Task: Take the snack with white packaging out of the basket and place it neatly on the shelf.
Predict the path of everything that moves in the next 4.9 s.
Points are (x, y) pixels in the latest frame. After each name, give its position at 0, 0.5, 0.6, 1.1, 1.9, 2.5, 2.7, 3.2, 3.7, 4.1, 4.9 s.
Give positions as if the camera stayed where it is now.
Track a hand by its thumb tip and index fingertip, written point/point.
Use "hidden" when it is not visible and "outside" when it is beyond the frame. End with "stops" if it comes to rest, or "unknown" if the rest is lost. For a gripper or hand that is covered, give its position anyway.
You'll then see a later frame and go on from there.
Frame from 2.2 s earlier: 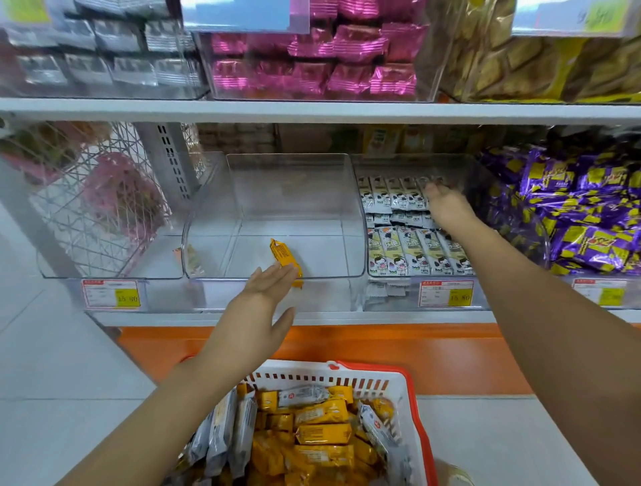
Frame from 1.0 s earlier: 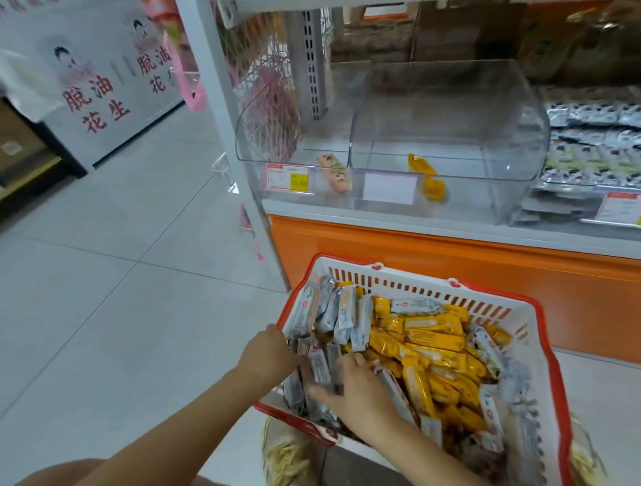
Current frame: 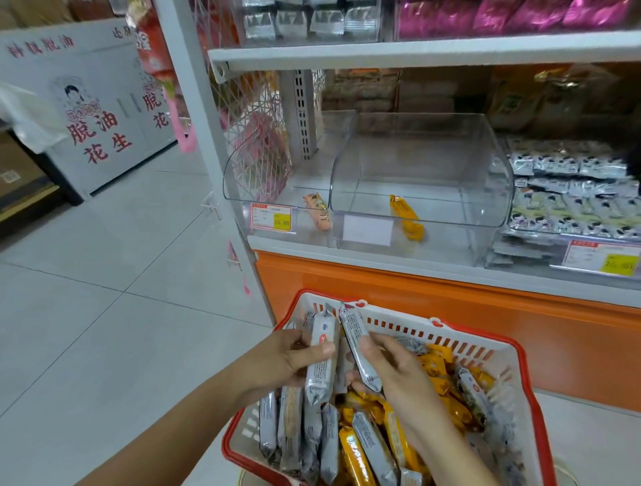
pair of white snack packets: (339, 353) (378, 316) (393, 304) (442, 274) (638, 129) (615, 139) (636, 129) (624, 160) stops
pair of white snack packets: hidden hidden hidden hidden hidden hidden hidden hidden hidden (324, 351) (311, 344)
left hand: (338, 348)/(331, 360) (373, 299)/(377, 304) (389, 291)/(391, 289) (445, 263)/(440, 261) (442, 232)/(440, 201) (437, 233)/(443, 202) (439, 234)/(445, 197) (430, 252)/(436, 207) (360, 301)/(361, 290) (283, 371)/(264, 357) (294, 349)/(291, 348)
right hand: (357, 340)/(352, 336) (391, 315)/(395, 293) (413, 308)/(414, 280) (415, 310)/(456, 253) (634, 125)/outside (632, 138)/(636, 156) outside (534, 198)/(538, 203) (519, 199)/(526, 189) (362, 296)/(368, 305) (305, 353)/(323, 352)

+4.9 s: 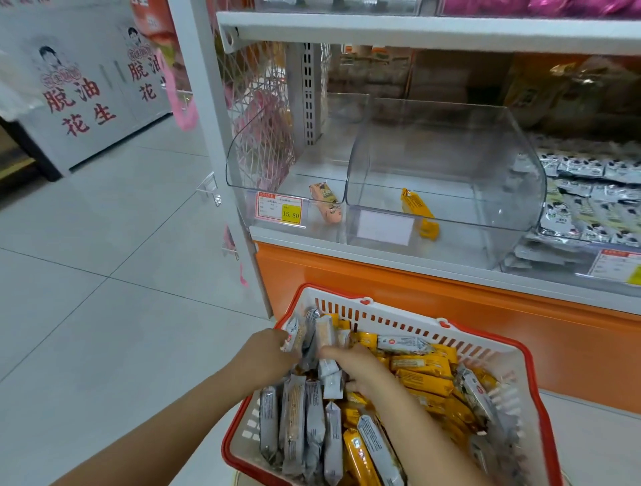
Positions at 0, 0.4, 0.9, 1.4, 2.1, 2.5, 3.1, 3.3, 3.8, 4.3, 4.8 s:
pair of white snack packets: (316, 343) (353, 327) (434, 308) (528, 276) (596, 208) (586, 206) (586, 206) (586, 206) hidden hidden hidden
left hand: (300, 350)/(295, 348) (362, 322)/(372, 320) (429, 316)/(444, 303) (533, 291)/(554, 271) (481, 248)/(484, 203) (485, 252)/(490, 203) (304, 344)/(299, 335) (257, 377)/(258, 369) (257, 385)/(260, 380) (256, 389)/(258, 390) (264, 391)/(264, 398)
right hand: (310, 353)/(327, 351) (362, 334)/(364, 299) (450, 319)/(469, 276) (533, 300)/(568, 268) (595, 206)/(625, 198) (599, 199)/(582, 197) (389, 341)/(403, 355) (330, 388)/(343, 384) (309, 422)/(328, 419) (290, 422)/(330, 401) (306, 418)/(321, 420)

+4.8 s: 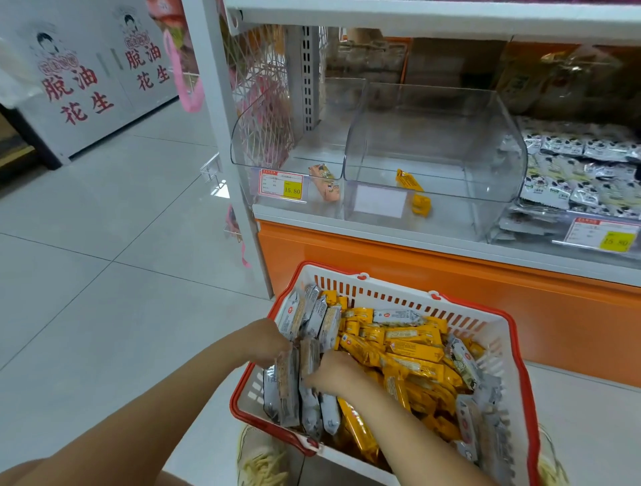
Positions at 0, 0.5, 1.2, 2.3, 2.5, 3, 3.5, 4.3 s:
pair of white snack packets: (301, 371) (299, 368) (322, 290) (524, 229) (584, 200) (612, 178) (603, 185) (603, 185)
left hand: (268, 354)/(268, 360) (278, 345)/(270, 350) (327, 285)/(319, 291) (517, 235)/(531, 224) (502, 203)/(511, 198) (447, 208)/(455, 172) (444, 223)/(451, 191) (274, 338)/(267, 340)
right hand: (307, 380)/(320, 383) (295, 395)/(313, 391) (317, 303)/(338, 274) (503, 243)/(555, 200) (566, 215)/(628, 175) (606, 181)/(619, 166) (631, 186)/(602, 196) (297, 339)/(320, 302)

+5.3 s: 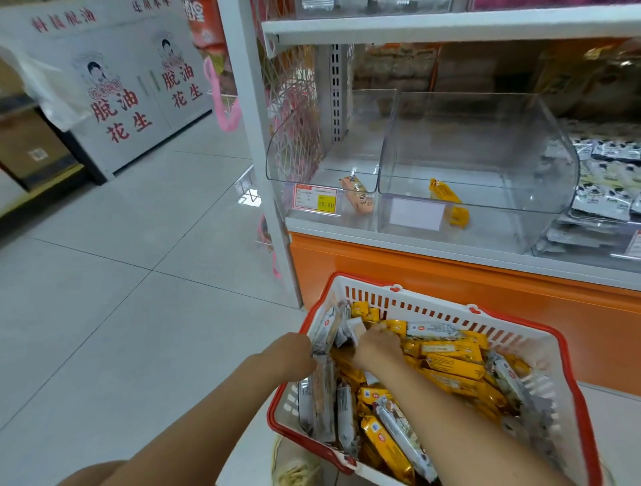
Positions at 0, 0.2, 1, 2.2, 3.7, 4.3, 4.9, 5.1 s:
pair of white snack packets: (351, 333) (363, 347) (427, 313) outside outside stops
pair of white snack packets: hidden hidden hidden hidden hidden (508, 376) (515, 405) (499, 385)
left hand: (312, 357)/(304, 364) (322, 348)/(318, 351) (420, 318)/(424, 315) (503, 228)/(496, 187) (467, 276)/(441, 294) (330, 351)/(319, 348) (334, 354)/(323, 357) (392, 371)/(371, 378)
right hand: (356, 361)/(385, 324) (355, 363)/(381, 332) (441, 316)/(429, 284) outside (592, 256)/(609, 290) (508, 434)/(513, 387) (514, 446)/(520, 413) (501, 382)/(511, 366)

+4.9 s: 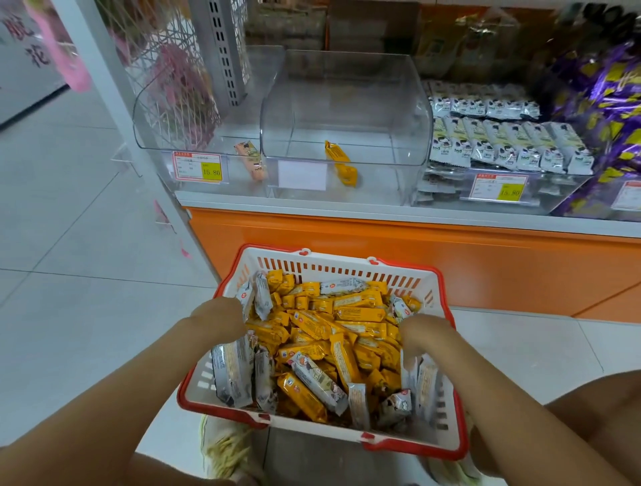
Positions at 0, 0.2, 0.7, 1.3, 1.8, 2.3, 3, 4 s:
pair of white snack packets: (406, 336) (389, 322) (316, 247) (339, 229) (359, 215) (376, 206) (380, 224) (388, 213)
left hand: (244, 323)/(232, 328) (297, 328)/(274, 338) (298, 239)/(313, 241) (328, 222)/(337, 218) (348, 218)/(357, 206) (360, 201)/(375, 194) (378, 254)/(393, 201) (384, 204)/(386, 205)
right hand: (404, 368)/(411, 341) (389, 318)/(398, 304) (304, 280)/(312, 245) (368, 228)/(351, 217) (374, 223)/(376, 202) (385, 214)/(394, 189) (389, 215)/(403, 187) (402, 212)/(398, 186)

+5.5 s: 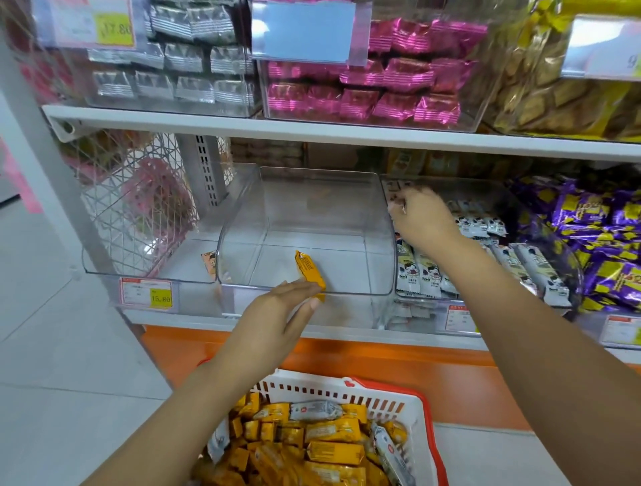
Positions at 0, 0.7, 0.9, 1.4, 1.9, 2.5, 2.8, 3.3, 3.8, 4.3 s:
pair of white snack packets: hidden (201, 431) (201, 431) (194, 431) (194, 427) (253, 402) (270, 383) (280, 368) (314, 362) (343, 346)
left hand: (321, 296)/(329, 279) outside/(131, 475) outside outside (131, 485)/outside (229, 454)/(214, 456) (228, 437)/(235, 406) (289, 392)/(286, 372) (329, 388)/(326, 365) (361, 371)/(355, 347)
right hand: (395, 202)/(401, 201) (214, 461)/(229, 428) (188, 450)/(197, 435) (176, 437)/(220, 403) (174, 436)/(212, 398) (256, 420)/(258, 385) (288, 417)/(295, 373) (309, 398)/(298, 382) (322, 390)/(320, 366) (367, 379)/(368, 363)

